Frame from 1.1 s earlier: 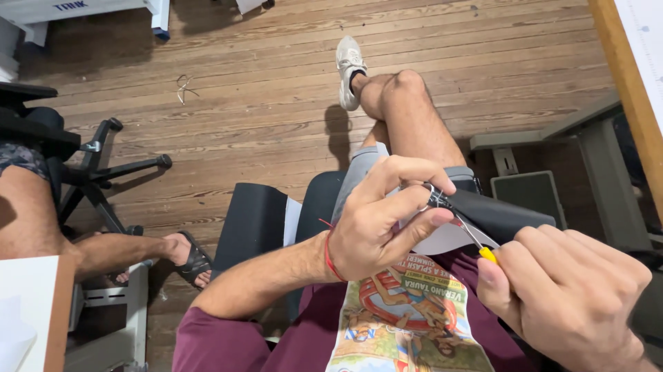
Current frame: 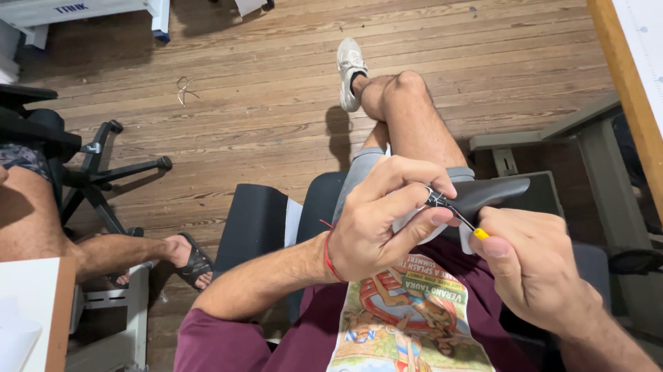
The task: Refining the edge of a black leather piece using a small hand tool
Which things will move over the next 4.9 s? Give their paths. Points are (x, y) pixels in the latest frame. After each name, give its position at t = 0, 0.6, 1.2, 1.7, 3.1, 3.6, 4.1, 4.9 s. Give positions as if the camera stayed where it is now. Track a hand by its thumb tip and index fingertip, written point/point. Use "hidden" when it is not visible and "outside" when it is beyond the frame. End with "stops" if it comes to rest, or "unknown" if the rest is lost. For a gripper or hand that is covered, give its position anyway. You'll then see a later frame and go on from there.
black leather piece with white stitching: (474, 198) (470, 196) (472, 200) (471, 205) (471, 207) (472, 207) (499, 249) (500, 259)
yellow-handled seam ripper: (480, 234) (478, 225) (475, 228) (477, 231) (480, 232) (481, 228) (588, 203) (594, 160)
left hand: (440, 213)/(424, 220) (445, 215)/(420, 219) (440, 213)/(456, 216) (442, 208)/(457, 219) (440, 205)/(460, 222) (444, 211)/(460, 222) (458, 221)/(463, 234) (458, 226)/(454, 233)
right hand: (495, 242)/(484, 260) (493, 233)/(481, 250) (488, 236)/(482, 258) (487, 239)/(487, 263) (479, 240)/(488, 257) (482, 237)/(481, 260) (564, 208)/(557, 226) (488, 215)/(560, 189)

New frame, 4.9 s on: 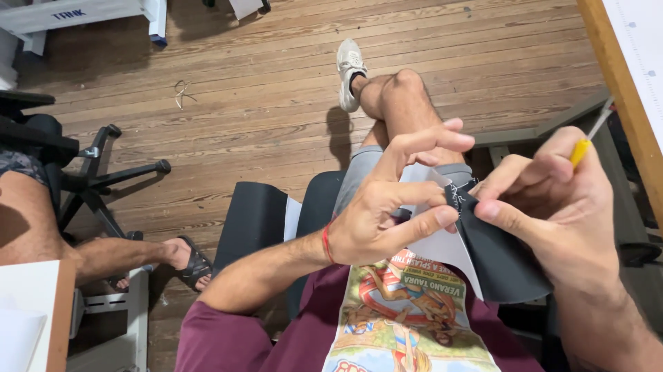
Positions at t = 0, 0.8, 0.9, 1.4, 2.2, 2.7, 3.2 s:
black leather piece with white stitching: (492, 248) (473, 222) (471, 221) (467, 213) (463, 256) (461, 246) (489, 259)
yellow-handled seam ripper: (581, 150) (481, 250) (478, 251) (468, 237) (545, 160) (516, 153) (517, 171)
left hand: (449, 216)/(446, 224) (442, 215)/(438, 219) (442, 216)/(435, 220) (444, 214)/(432, 219) (448, 218)/(435, 226) (444, 221)/(434, 228) (457, 234)/(445, 249)
right hand: (480, 206)/(549, 179) (480, 246)/(514, 276) (478, 247)/(512, 276) (468, 248)/(491, 256) (476, 221)/(528, 194) (467, 238)/(503, 186) (466, 224)/(509, 205)

